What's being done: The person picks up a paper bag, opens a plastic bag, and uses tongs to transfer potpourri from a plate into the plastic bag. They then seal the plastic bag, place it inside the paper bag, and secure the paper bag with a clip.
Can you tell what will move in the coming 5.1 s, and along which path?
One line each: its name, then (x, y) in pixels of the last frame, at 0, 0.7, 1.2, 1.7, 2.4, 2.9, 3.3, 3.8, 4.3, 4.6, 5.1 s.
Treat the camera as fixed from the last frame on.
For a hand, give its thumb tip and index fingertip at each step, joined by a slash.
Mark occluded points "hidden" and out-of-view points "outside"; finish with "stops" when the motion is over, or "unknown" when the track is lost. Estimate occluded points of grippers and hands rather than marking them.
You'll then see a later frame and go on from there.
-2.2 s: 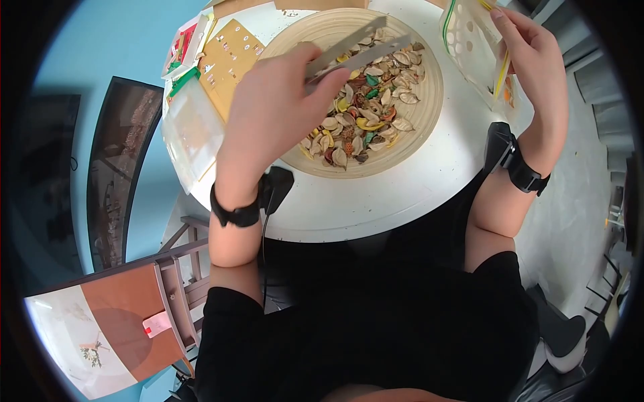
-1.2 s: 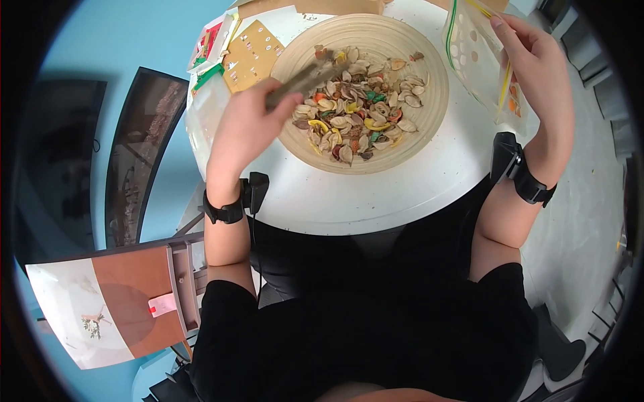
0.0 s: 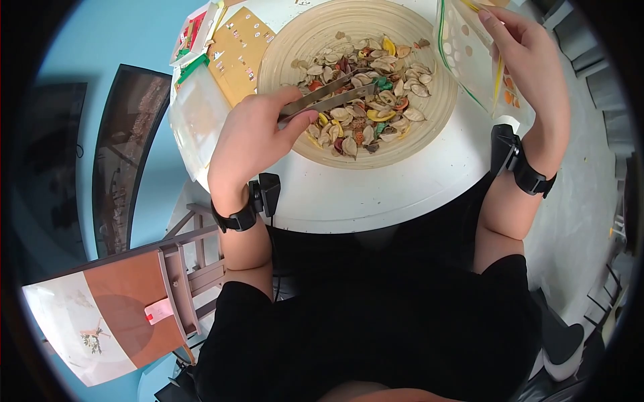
metal tongs: (328, 96) (352, 55) (336, 82) (339, 56) (341, 90) (330, 83) (352, 72) (337, 100) (335, 88) (355, 73) (350, 103)
clear zip plastic bag: (477, 56) (460, 57) (470, 60) (465, 57) (467, 58) (464, 57) (458, 56) (464, 59) (454, 61) (445, 64) (466, 57)
left hand: (313, 116)/(299, 106) (338, 83)/(320, 70) (323, 101)/(304, 91) (326, 81)/(312, 75) (326, 108)/(311, 100) (312, 103)/(297, 103) (331, 99)/(314, 93) (321, 122)/(304, 114) (310, 112)/(297, 111) (332, 100)/(318, 94) (336, 121)/(316, 112)
right hand: (485, 12)/(488, 30) (462, 11)/(463, 15) (481, 15)/(475, 27) (466, 13)/(467, 14) (479, 14)/(476, 22) (477, 13)/(470, 24) (471, 13)/(467, 22) (476, 15)/(471, 22) (462, 14)/(458, 23) (453, 12)/(447, 24) (473, 9)/(472, 21)

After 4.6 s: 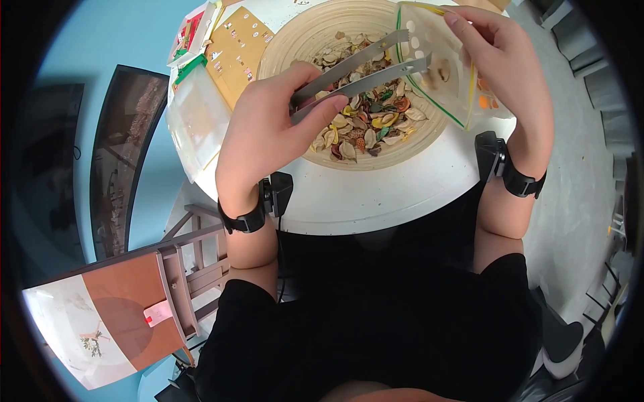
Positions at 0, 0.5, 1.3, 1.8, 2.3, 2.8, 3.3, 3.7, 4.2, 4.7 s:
metal tongs: (357, 74) (351, 104) (342, 70) (377, 92) (359, 108) (379, 73) (343, 106) (337, 92) (284, 78) (303, 99)
clear zip plastic bag: (447, 66) (468, 59) (454, 59) (483, 59) (478, 65) (461, 67) (473, 62) (467, 60) (459, 55) (454, 55)
left hand: (334, 102)/(319, 95) (337, 122)/(317, 113) (322, 101)/(306, 96) (362, 113)/(339, 103) (344, 125)/(325, 122) (355, 103)/(336, 101) (326, 128)/(307, 122) (318, 115)/(302, 113) (274, 100)/(258, 108) (290, 119)/(276, 117)
right hand: (457, 14)/(449, 26) (476, 11)/(474, 23) (465, 13)/(458, 22) (499, 9)/(494, 25) (490, 15)/(487, 20) (467, 16)/(460, 26) (488, 12)/(482, 21) (474, 12)/(472, 20) (463, 11)/(459, 13) (457, 12)/(454, 13)

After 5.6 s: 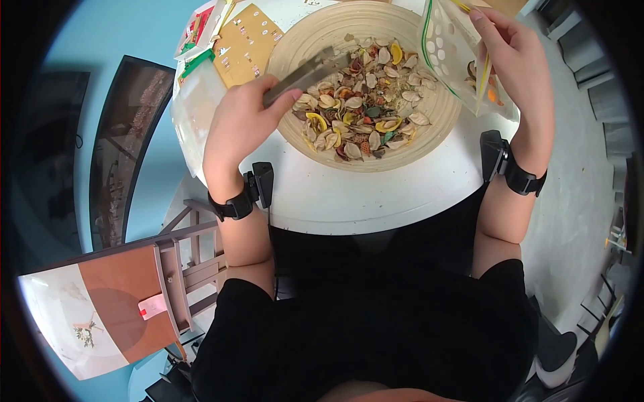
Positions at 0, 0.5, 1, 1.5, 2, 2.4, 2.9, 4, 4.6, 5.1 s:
metal tongs: (306, 76) (335, 87) (332, 80) (356, 65) (354, 91) (352, 85) (375, 65) (359, 77) (388, 49) (366, 75)
clear zip plastic bag: (461, 58) (457, 58) (458, 58) (454, 56) (473, 62) (472, 61) (463, 62) (477, 63) (469, 66) (478, 61)
left hand: (298, 92)/(277, 95) (322, 108)/(304, 102) (313, 101)/(302, 99) (333, 91)/(316, 85) (337, 109)/(319, 98) (337, 102)/(321, 97) (355, 90)/(338, 83) (349, 89)/(335, 86) (368, 76)/(353, 74) (358, 92)/(335, 84)
right hand: (475, 13)/(468, 17) (465, 13)/(461, 14) (465, 13)/(462, 17) (475, 13)/(469, 27) (492, 11)/(485, 27) (491, 13)/(483, 27) (476, 17)/(471, 30) (499, 16)/(491, 28) (484, 14)/(479, 26) (503, 16)/(492, 27)

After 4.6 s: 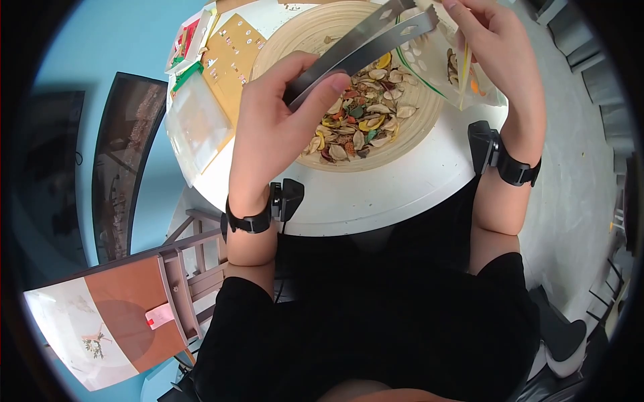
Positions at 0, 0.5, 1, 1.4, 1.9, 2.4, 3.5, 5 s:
metal tongs: (358, 48) (345, 76) (333, 61) (339, 49) (351, 78) (332, 81) (360, 91) (321, 59)
clear zip plastic bag: (447, 56) (456, 50) (457, 48) (462, 48) (469, 52) (467, 52) (462, 53) (446, 53)
left hand: (340, 78)/(327, 77) (338, 94)/(316, 88) (323, 85)/(310, 86) (334, 82)/(315, 81) (345, 100)/(321, 96) (328, 99)/(306, 100) (354, 109)/(330, 117) (309, 95)/(292, 97)
right hand: outside/(453, 13) outside/(468, 12) outside/(469, 16) outside/(476, 8) (491, 2)/(482, 15) (486, 1)/(477, 14) (480, 0)/(472, 16) outside/(459, 12)

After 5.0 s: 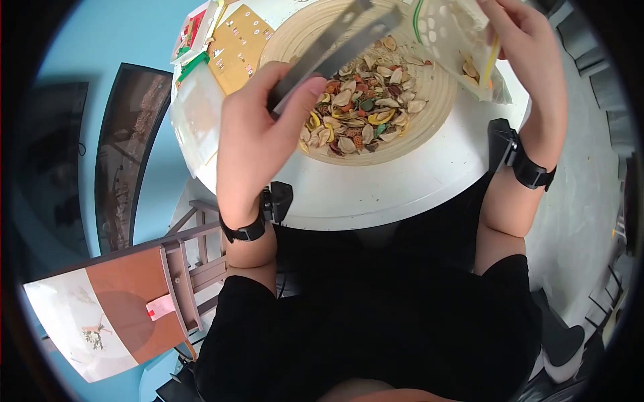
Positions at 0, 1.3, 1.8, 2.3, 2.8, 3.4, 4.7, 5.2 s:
metal tongs: (332, 48) (273, 108) (324, 83) (316, 68) (327, 58) (319, 73) (318, 68) (346, 74)
left hand: (319, 85)/(301, 87) (268, 132)/(254, 140) (316, 102)/(294, 104) (307, 86)/(293, 97) (316, 88)/(296, 93) (311, 89)/(296, 90) (312, 88)/(298, 95) (337, 103)/(316, 98)

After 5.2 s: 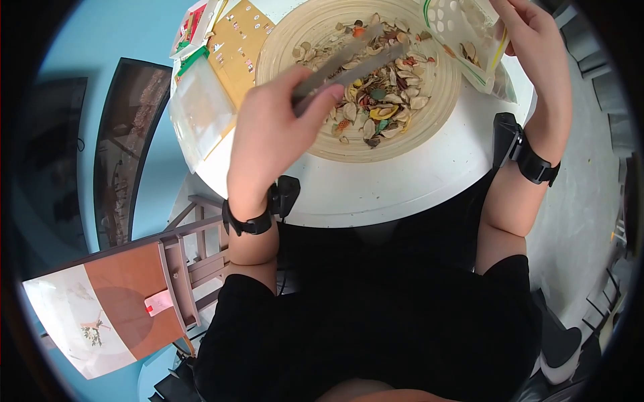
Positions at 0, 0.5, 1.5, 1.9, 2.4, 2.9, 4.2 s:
metal tongs: (347, 66) (351, 74) (335, 58) (316, 59) (314, 92) (315, 90) (343, 92)
left hand: (337, 96)/(316, 91) (344, 100)/(319, 96) (328, 85)/(312, 86) (310, 86)/(291, 93) (304, 115)/(282, 122) (305, 110)/(287, 116) (338, 115)/(313, 116)
right hand: outside/(486, 7) outside/(486, 13) outside/(478, 10) outside/(477, 9) outside/(472, 5) stops

